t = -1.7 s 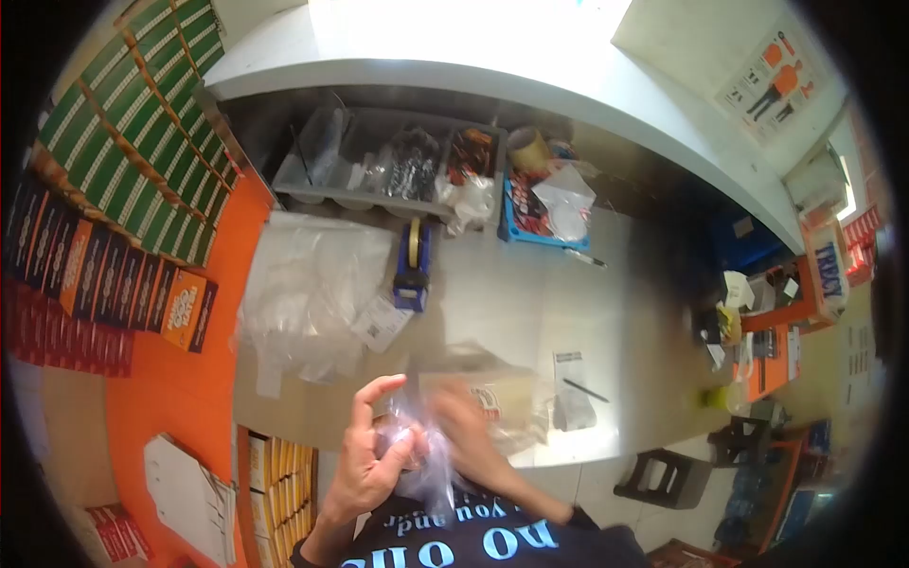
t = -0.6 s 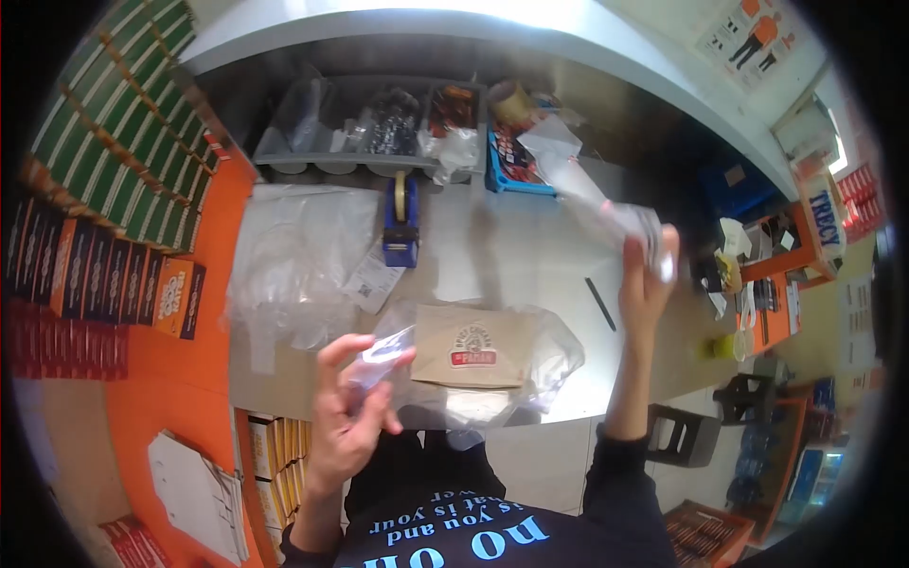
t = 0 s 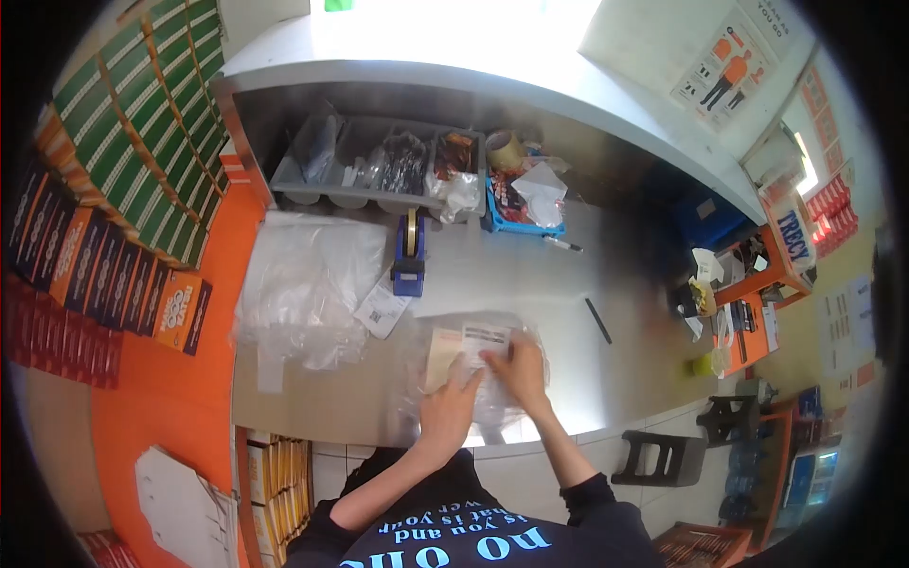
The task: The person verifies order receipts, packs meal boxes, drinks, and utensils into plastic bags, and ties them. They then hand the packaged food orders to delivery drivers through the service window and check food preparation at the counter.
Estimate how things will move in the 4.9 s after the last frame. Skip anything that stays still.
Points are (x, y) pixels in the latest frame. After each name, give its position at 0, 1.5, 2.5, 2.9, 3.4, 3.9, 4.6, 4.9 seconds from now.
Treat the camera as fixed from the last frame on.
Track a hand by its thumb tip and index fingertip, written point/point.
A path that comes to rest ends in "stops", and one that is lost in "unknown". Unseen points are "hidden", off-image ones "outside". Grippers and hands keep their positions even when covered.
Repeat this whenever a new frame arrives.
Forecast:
clear plastic carrier bag: (469, 372) hidden hidden hidden hidden (402, 222) (501, 369) (480, 355)
wrapped utensils: hidden hidden hidden hidden hidden (354, 187) (458, 371) (474, 319)
left hand: (463, 393)/(477, 369) (295, 184)/(295, 170) (314, 159)/(303, 140) (304, 158)/(303, 158) (298, 162)/(289, 149) (311, 199)/(294, 152) (418, 360)/(399, 279) (442, 337)/(449, 256)
right hand: (487, 360)/(495, 338) (321, 147)/(327, 144) (327, 147)/(333, 137) (334, 147)/(338, 137) (317, 136)/(324, 130) (388, 183)/(383, 171) (476, 374)/(471, 368) (485, 324)/(488, 311)

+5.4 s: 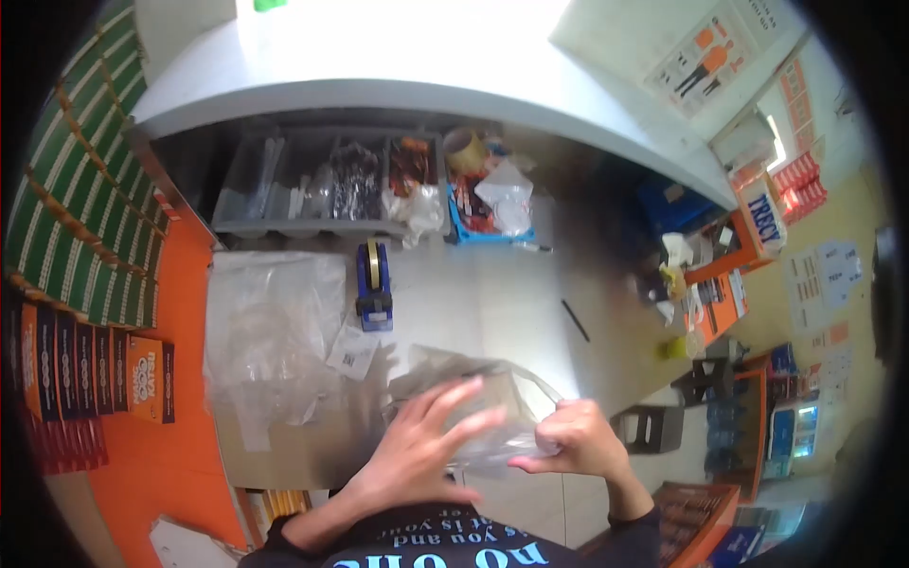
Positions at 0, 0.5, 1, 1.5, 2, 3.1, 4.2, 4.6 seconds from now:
clear plastic carrier bag: (476, 405) (467, 408) (480, 408) (481, 395) (463, 405) hidden (491, 393) (495, 398)
tan and red meal box: (469, 402) (464, 404) (479, 404) (476, 383) (461, 391) hidden (485, 400) (485, 400)
left hand: (475, 460)/(503, 403) (518, 493)/(549, 442) (518, 424)/(532, 402) (521, 398)/(504, 366) (484, 423)/(481, 402) (457, 407)/(461, 396) (496, 401)/(488, 404) (496, 402)/(481, 403)
right hand: (510, 471)/(535, 450) (488, 414)/(508, 409) (543, 408)/(563, 378) (510, 394)/(516, 390) (496, 420)/(500, 414) (306, 162)/(308, 162) (518, 398)/(520, 394) (512, 425)/(517, 422)

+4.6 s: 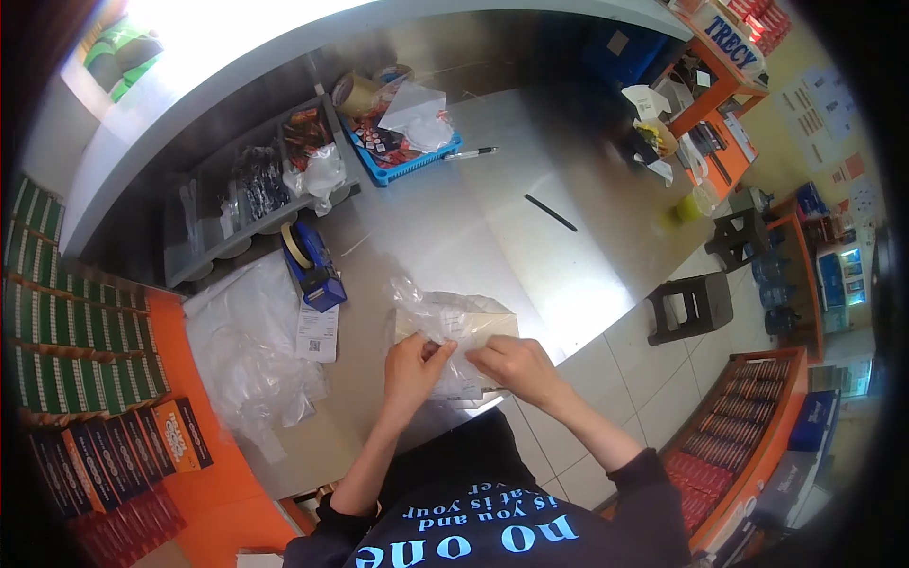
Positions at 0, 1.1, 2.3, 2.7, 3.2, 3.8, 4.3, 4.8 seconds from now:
clear plastic carrier bag: (449, 338) (444, 346) hidden hidden hidden hidden (457, 359) (457, 359)
clear plastic drink bag: hidden hidden hidden hidden hidden hidden (197, 384) (468, 469)
right hand: (482, 362)/(485, 357) (459, 341)/(457, 335) unknown

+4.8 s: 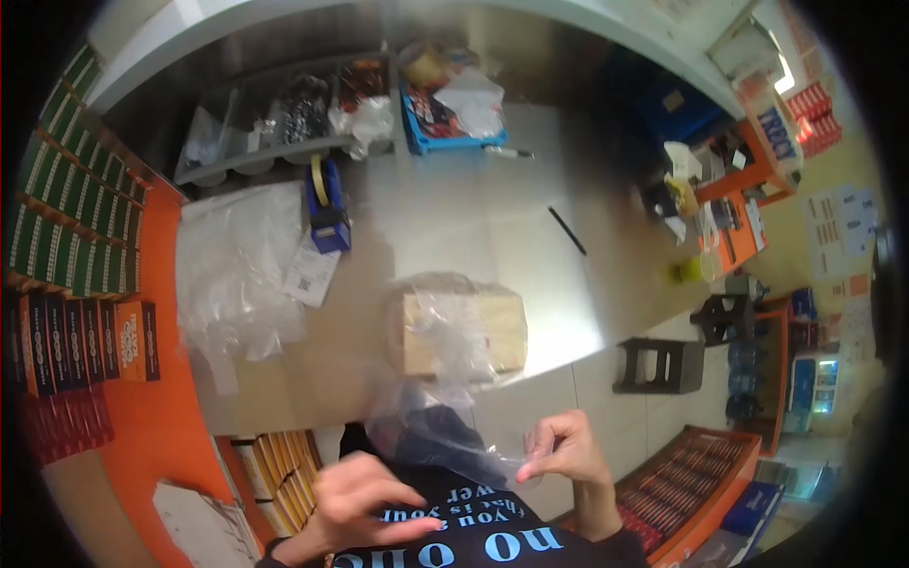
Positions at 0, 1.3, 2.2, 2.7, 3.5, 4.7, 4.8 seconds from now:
clear plastic drink bag: (447, 443) (593, 292) (714, 249) (714, 263) (703, 269) (724, 323) (714, 327)
left hand: (436, 488)/(423, 469) (591, 309)/(576, 311) (703, 235)/(699, 246) (709, 263)/(699, 259) (704, 241)/(702, 246) (698, 291)/(700, 303) (691, 316)/(695, 313)
right hand: (508, 467)/(520, 466) (620, 286)/(616, 291) (719, 224)/(709, 228) (723, 222)/(711, 228) (708, 255)/(700, 268) (747, 315)/(736, 328) (737, 311)/(729, 302)

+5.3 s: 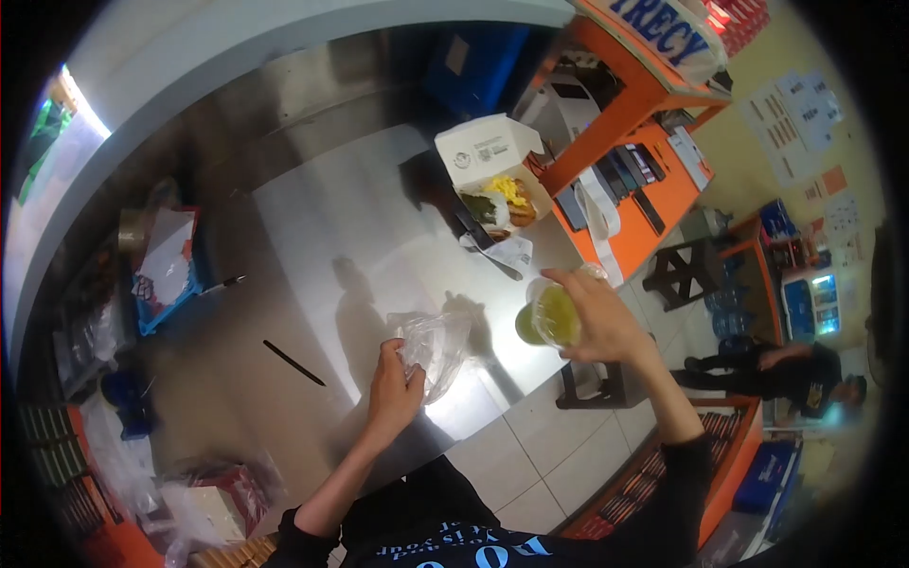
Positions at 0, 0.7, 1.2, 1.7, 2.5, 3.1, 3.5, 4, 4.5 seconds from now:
clear plastic drink bag: (430, 352) (402, 396) (417, 394) (397, 386) (426, 424) (426, 431) (384, 462) (419, 432) (402, 455)
cup of green drink: (550, 315) (397, 406) (409, 423) (409, 423) (409, 423) (409, 423) hidden hidden hidden
cup of amber drink: (587, 281) (587, 281) (587, 281) (587, 281) (587, 281) (574, 317) (404, 441) (416, 430) (416, 430)
left hand: (417, 366)/(400, 340) (381, 405)/(377, 405) (419, 423)/(411, 368) (376, 388)/(379, 349) (396, 453)/(399, 405) (372, 457)/(372, 417) (389, 465)/(389, 412) (393, 438)/(387, 412) (461, 463)/(448, 411)
right hand: (567, 346)/(546, 284) (414, 429)/(430, 363) (445, 385)/(449, 367) (404, 424)/(373, 381) (493, 455)/(459, 434) (584, 355)/(592, 261) (410, 463)/(394, 405) (482, 428)/(478, 426) (458, 482)/(431, 482)

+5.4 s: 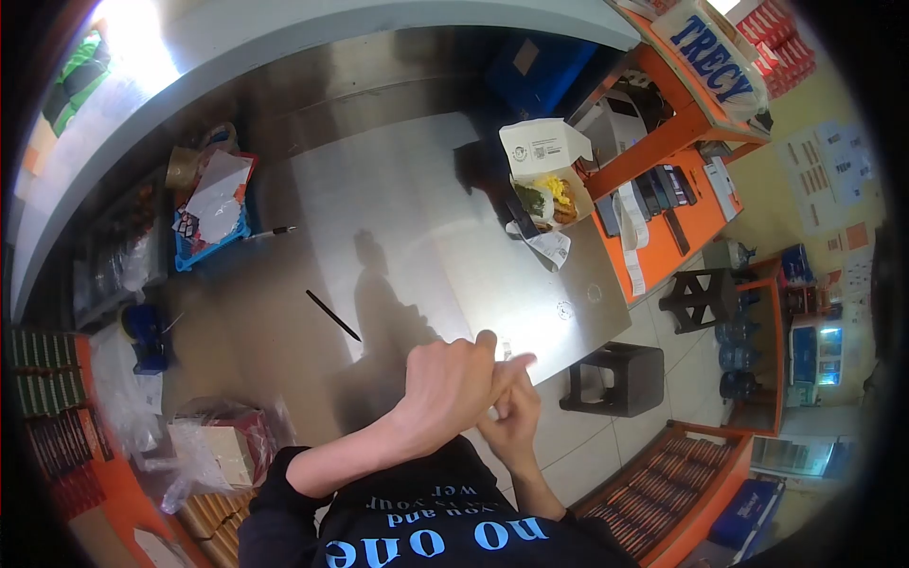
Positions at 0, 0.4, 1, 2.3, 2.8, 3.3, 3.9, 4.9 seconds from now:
left hand: (511, 354)/(474, 362) (459, 374)/(470, 361) (417, 390)/(423, 386) outside outside outside outside outside
right hand: (468, 399)/(485, 398) (471, 372)/(495, 389) (488, 386)/(505, 397) (102, 521)/(97, 516) (103, 482)/(97, 481) outside outside outside

